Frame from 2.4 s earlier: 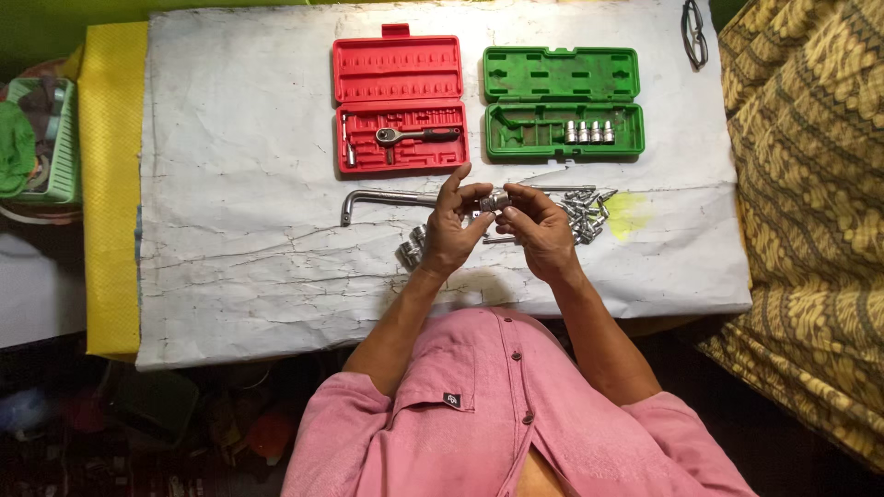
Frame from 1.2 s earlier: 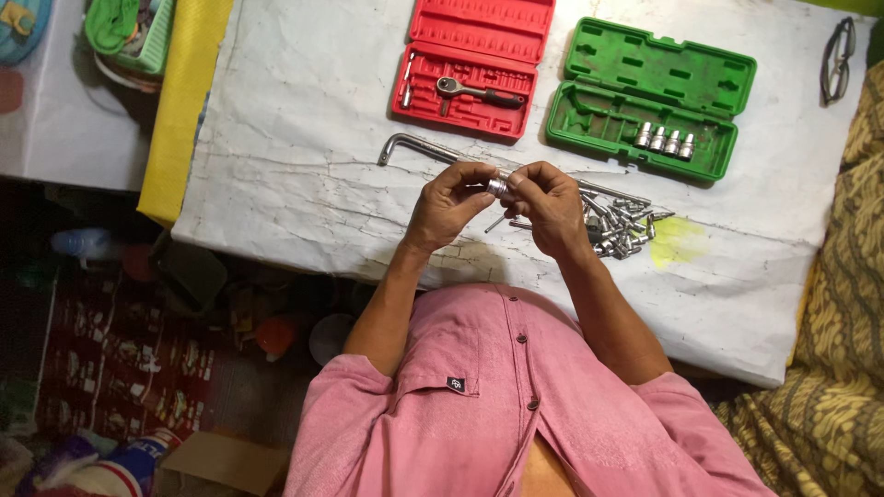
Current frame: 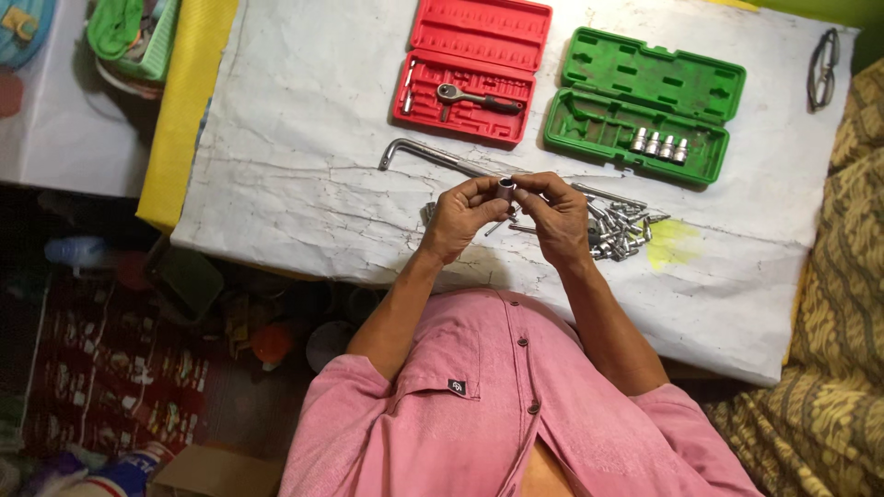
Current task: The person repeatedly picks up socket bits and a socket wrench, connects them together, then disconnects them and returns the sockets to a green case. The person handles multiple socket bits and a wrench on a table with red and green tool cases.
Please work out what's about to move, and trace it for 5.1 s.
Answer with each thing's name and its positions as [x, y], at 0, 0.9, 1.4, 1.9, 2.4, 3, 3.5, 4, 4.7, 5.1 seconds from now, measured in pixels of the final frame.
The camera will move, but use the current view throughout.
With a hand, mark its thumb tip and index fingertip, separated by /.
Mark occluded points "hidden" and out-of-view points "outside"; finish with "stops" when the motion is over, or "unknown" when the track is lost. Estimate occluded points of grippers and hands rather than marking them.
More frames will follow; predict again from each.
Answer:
chrome socket: [506, 188] [530, 204] [529, 198] [529, 201] [531, 197] stops
left hand: [502, 203]/[508, 183] [528, 219]/[533, 197] [527, 208]/[535, 188] [522, 202]/[528, 187] [517, 201]/[522, 184] [513, 192]/[522, 183] [517, 194]/[526, 187] [518, 195]/[526, 189] [515, 196]/[529, 181] [517, 201]/[533, 176]
right hand: [517, 192]/[514, 178] [547, 206]/[540, 207] [545, 206]/[542, 196] [536, 217]/[545, 197] [537, 213]/[541, 190] [546, 206]/[544, 197] [538, 206]/[541, 199] [554, 198]/[543, 199] [534, 208]/[536, 197] [532, 209]/[544, 184]

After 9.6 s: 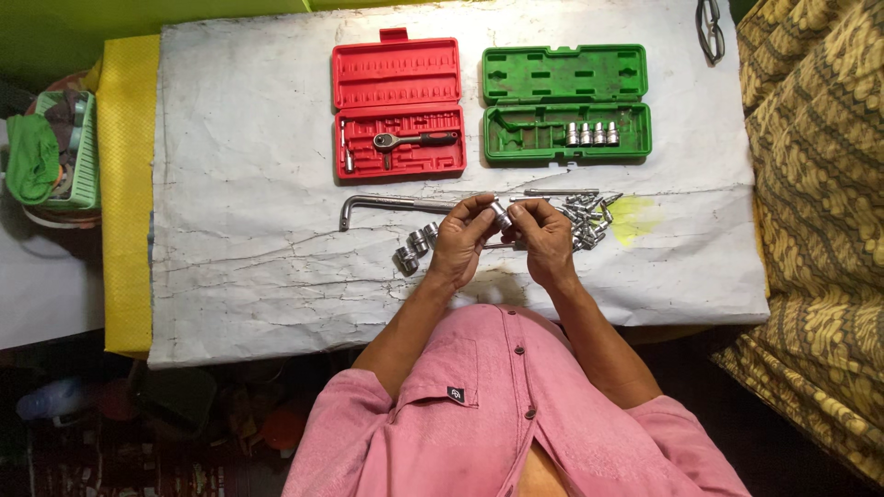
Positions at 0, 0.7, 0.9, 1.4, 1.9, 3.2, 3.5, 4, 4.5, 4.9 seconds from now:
chrome socket: [500, 215] [495, 209] [496, 209] [503, 212] [522, 191] [529, 145] [524, 154] [520, 158] [519, 157] [526, 155]
left hand: [489, 214]/[492, 199] [479, 209]/[489, 196] [484, 214]/[487, 194] [490, 218]/[490, 201] [500, 205]/[493, 183] [502, 203]/[496, 168] [497, 212]/[492, 176] [494, 212]/[485, 176] [488, 211]/[478, 177] [501, 213]/[494, 178]
right hand: [517, 209]/[510, 210] [504, 223]/[502, 209] [506, 221]/[500, 210] [510, 215]/[504, 209] [520, 206]/[520, 191] [520, 197]/[522, 182] [515, 208]/[519, 193] [509, 216]/[515, 203] [507, 216]/[514, 204] [511, 209]/[518, 195]

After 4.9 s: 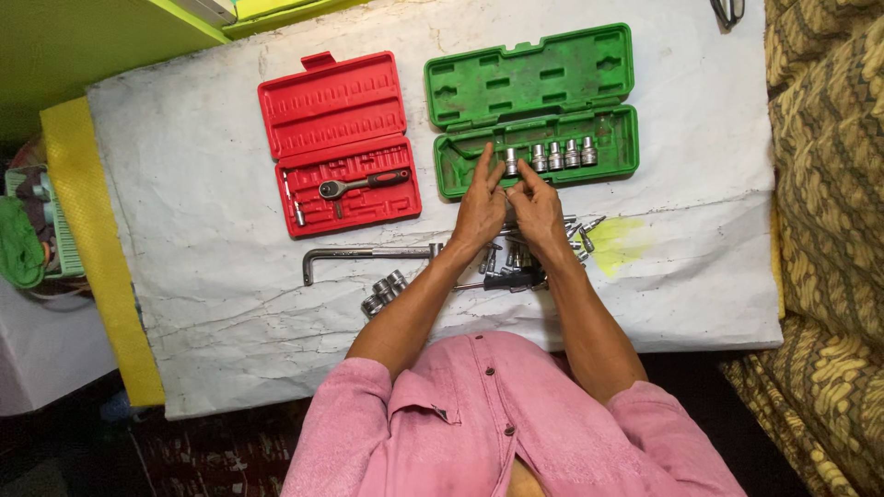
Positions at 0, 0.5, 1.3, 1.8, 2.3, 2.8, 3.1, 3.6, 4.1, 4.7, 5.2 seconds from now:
chrome socket: [511, 162] [526, 165] [511, 187] stops
chrome socket: [396, 282] [396, 282] [396, 282] [396, 282] [396, 282] [400, 274] [398, 282] [384, 310] [406, 326] [424, 303] [423, 316]
left hand: [497, 191]/[486, 144] [506, 195]/[494, 143] [507, 204]/[511, 184] [415, 229]/[422, 214] [366, 256]/[370, 237] [397, 248]/[398, 227] [400, 258]/[400, 230] [392, 266]/[394, 240] [429, 306]/[425, 276] [440, 276]/[446, 248] [441, 290]/[449, 257]
right hand: [508, 189]/[521, 159] [527, 187]/[536, 159] [528, 209]/[524, 192] [487, 239]/[478, 228] [441, 266]/[435, 255] [431, 261]/[435, 240] [432, 263]/[432, 244] [411, 303]/[409, 276] [440, 295]/[437, 271] [449, 283]/[445, 263] [445, 293]/[442, 272]

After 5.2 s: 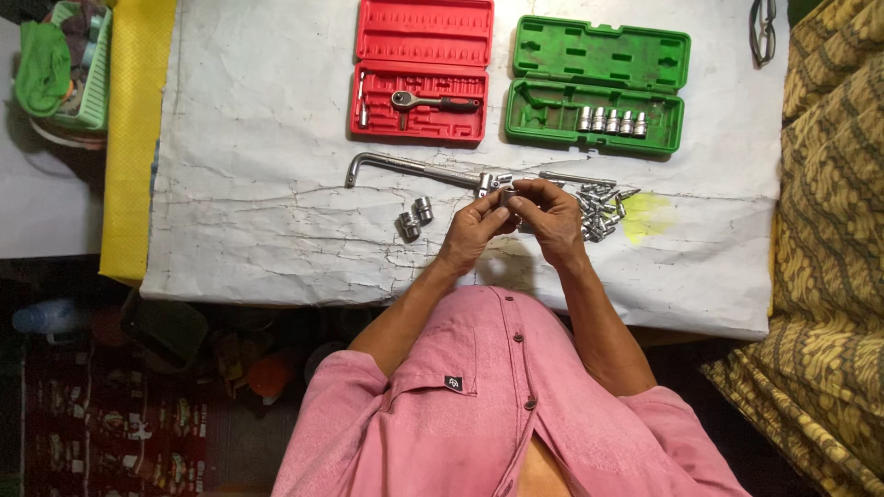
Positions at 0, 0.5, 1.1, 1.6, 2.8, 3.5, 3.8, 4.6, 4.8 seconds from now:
left hand: [505, 210]/[512, 191] [513, 216]/[504, 175] [501, 196]/[497, 182] [513, 206]/[509, 171] [516, 214]/[498, 163] [512, 211]/[516, 187] stops
right hand: [516, 201]/[516, 186] [521, 202]/[521, 186] [526, 194]/[520, 190] [523, 193]/[521, 179] [528, 193]/[525, 189] [540, 187]/[535, 188] [526, 195]/[526, 189] stops

